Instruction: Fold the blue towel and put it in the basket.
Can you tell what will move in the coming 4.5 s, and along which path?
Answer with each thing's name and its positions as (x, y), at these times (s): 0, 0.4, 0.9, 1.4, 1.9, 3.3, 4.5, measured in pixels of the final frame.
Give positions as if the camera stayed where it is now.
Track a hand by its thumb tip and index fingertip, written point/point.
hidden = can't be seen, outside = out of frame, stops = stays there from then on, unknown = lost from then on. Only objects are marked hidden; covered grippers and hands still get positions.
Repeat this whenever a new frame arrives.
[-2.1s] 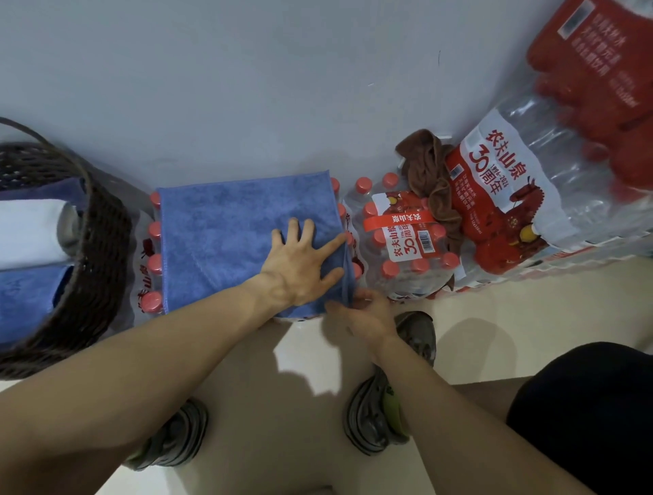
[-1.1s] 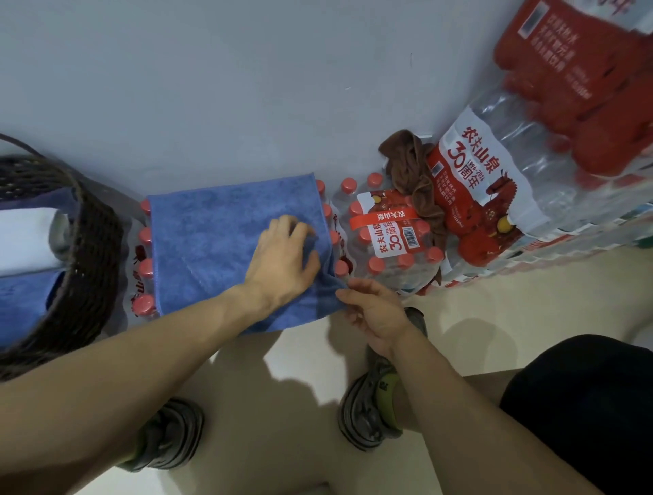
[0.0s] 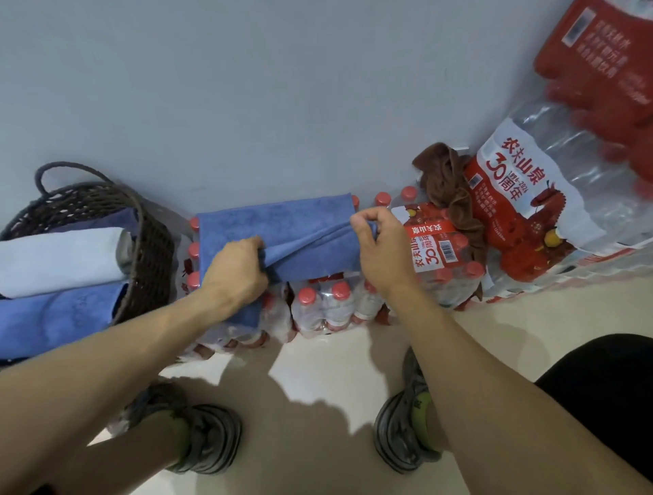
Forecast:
blue towel: (283, 248) (281, 270) (284, 271) (277, 257) (287, 260) (274, 263) (344, 266)
left hand: (255, 274)/(256, 264) (205, 312)/(207, 300) (204, 265)/(207, 272) (189, 241)/(188, 250) (222, 254)/(197, 242) (274, 244)/(275, 248) (313, 230)/(303, 207)
right hand: (355, 215)/(354, 221) (359, 249)/(360, 255) (353, 237)/(357, 234) (347, 228)/(351, 230) (342, 246)/(373, 249) (282, 257)/(287, 236) (336, 316)/(349, 326)

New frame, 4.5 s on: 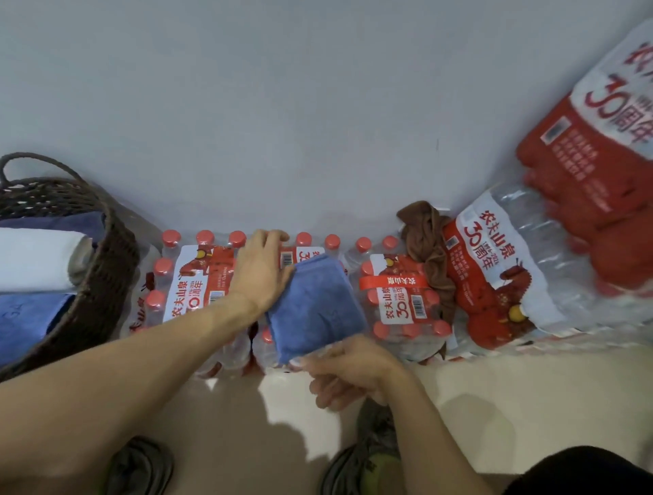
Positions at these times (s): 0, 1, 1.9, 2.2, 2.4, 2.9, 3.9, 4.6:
blue towel: (314, 309) (293, 298) (295, 312) (290, 303) (245, 260) (48, 201) (65, 225) (44, 217)
brown towel: (428, 248) (428, 248) (428, 248) (428, 248) (428, 248) (428, 248) (428, 248) (434, 260)
left hand: (289, 266)/(283, 241) (259, 301)/(247, 310) (271, 289)/(255, 308) (277, 295)/(268, 282) (223, 244)/(231, 222) outside (16, 227)/(29, 204) (372, 234)/(369, 223)
right hand: (297, 364)/(310, 374) (320, 305)/(325, 298) (317, 287)/(335, 304) (303, 270)/(325, 263) (214, 285)/(231, 230) (53, 173)/(63, 172) (33, 241)/(61, 215) (413, 222)/(412, 205)

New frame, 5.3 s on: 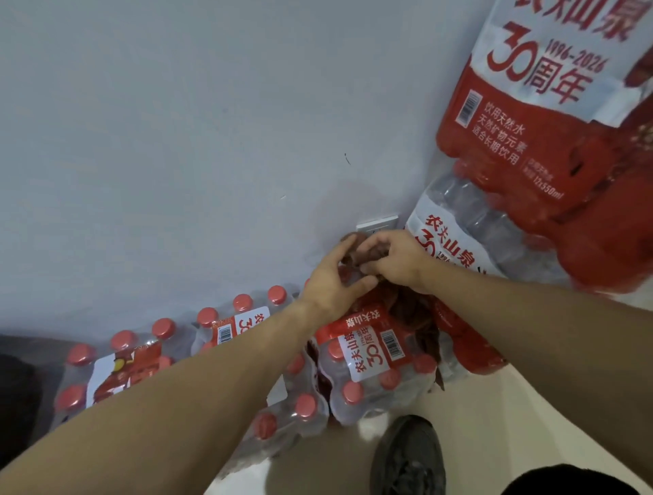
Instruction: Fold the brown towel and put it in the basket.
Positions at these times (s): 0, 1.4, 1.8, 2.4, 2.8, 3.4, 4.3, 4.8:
brown towel: (403, 298) (269, 368) (244, 372) (198, 395) (212, 400) (219, 410) (229, 385) (229, 382)
left hand: (375, 279)/(357, 237) (111, 386)/(102, 373) (74, 331)/(73, 318) (13, 327)/outside (45, 342)/(47, 359) (53, 356)/(28, 392) (87, 347)/(68, 340) (127, 442)/(108, 456)
right hand: (361, 271)/(356, 255) (292, 390)/(292, 358) (107, 372)/(123, 364) outside/(62, 468) outside/(185, 494) (258, 360)/(255, 349) (255, 322)/(255, 281) (255, 410)/(295, 368)

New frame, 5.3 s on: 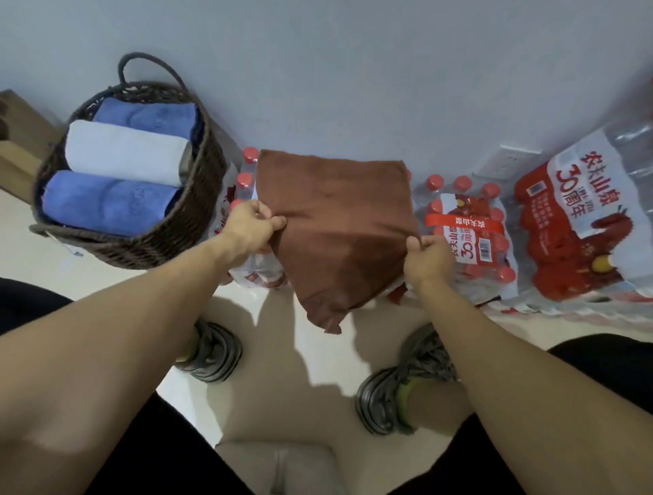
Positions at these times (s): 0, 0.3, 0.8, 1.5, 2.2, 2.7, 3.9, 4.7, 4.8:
brown towel: (338, 230) (328, 228) (325, 229) (326, 230) (313, 222) (305, 211) (328, 223) stops
left hand: (282, 219)/(267, 216) (267, 222)/(241, 222) (274, 228)/(266, 202) (291, 234)/(288, 204) (391, 258)/(367, 248) (362, 216)/(358, 223) (341, 190)/(325, 214) (302, 209)/(287, 220) (287, 190)/(272, 204)
right hand: (413, 237)/(415, 246) (404, 237)/(412, 246) (399, 239)/(407, 260) (364, 294)/(369, 299) (386, 235)/(376, 242) (366, 225)/(362, 198) (402, 243)/(408, 249) (455, 174)/(440, 188) (455, 178)/(439, 189)

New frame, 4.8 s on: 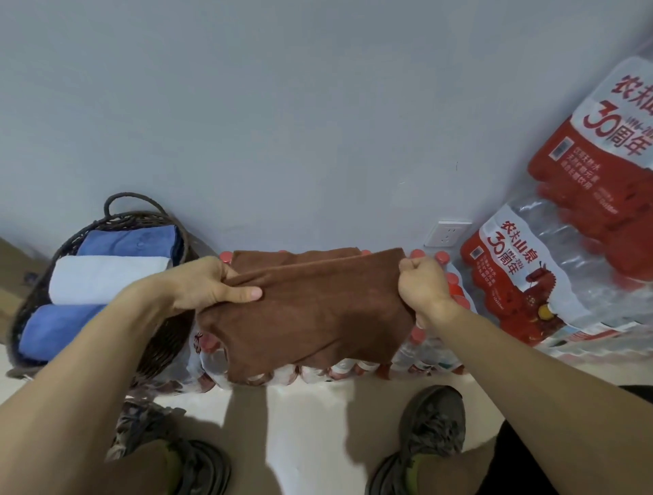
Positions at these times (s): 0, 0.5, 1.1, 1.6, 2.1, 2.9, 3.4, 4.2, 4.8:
brown towel: (309, 314) (310, 307) (307, 309) (308, 306) (307, 301) (321, 323) (319, 343) (310, 304) (311, 306)
left hand: (265, 294)/(252, 307) (241, 244)/(250, 257) (236, 257)/(228, 254) (249, 257)/(249, 251) (239, 260)/(233, 260) (241, 299)/(237, 289) (239, 318)/(232, 311) (256, 276)/(255, 247) (253, 384)/(227, 389)
right hand: (406, 258)/(396, 268) (380, 256)/(375, 263) (357, 252)/(361, 247) (356, 258)/(356, 254) (383, 266)/(390, 256) (420, 296)/(422, 290) (410, 320)/(409, 319) (365, 265)/(367, 251) (373, 335)/(377, 327)

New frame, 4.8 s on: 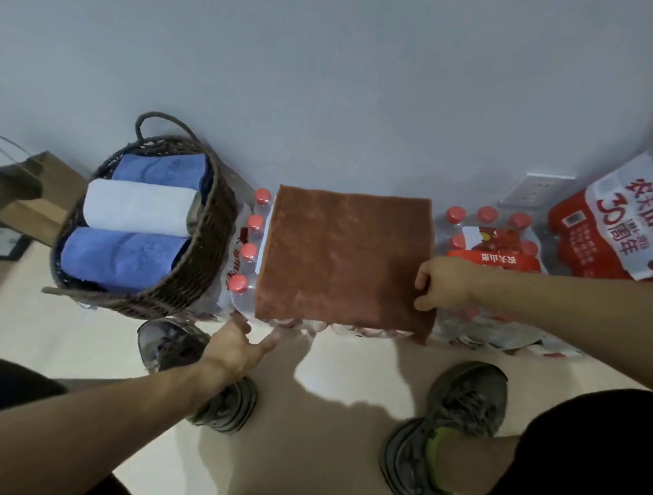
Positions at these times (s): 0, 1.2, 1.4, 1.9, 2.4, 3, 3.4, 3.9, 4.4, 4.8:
brown towel: (347, 260) (339, 254) (339, 256) (339, 255) (330, 262) (328, 256) (330, 263) (329, 269) stops
left hand: (278, 332)/(253, 331) (280, 295)/(283, 275) (281, 299)/(277, 269) (275, 247)/(272, 250) (251, 245)/(248, 252) (248, 221)/(242, 225) (255, 243)/(247, 243) (250, 238)/(246, 238) (285, 259)/(273, 237) (334, 276)/(332, 242)
right hand: (414, 303)/(420, 294) (286, 298)/(290, 287) (287, 285)/(288, 286) (321, 296)/(326, 289) (413, 311)/(401, 307) (409, 244)/(400, 245) (406, 274)/(400, 261) (409, 259)/(412, 259) (391, 263)/(424, 275) (383, 264)/(396, 259)

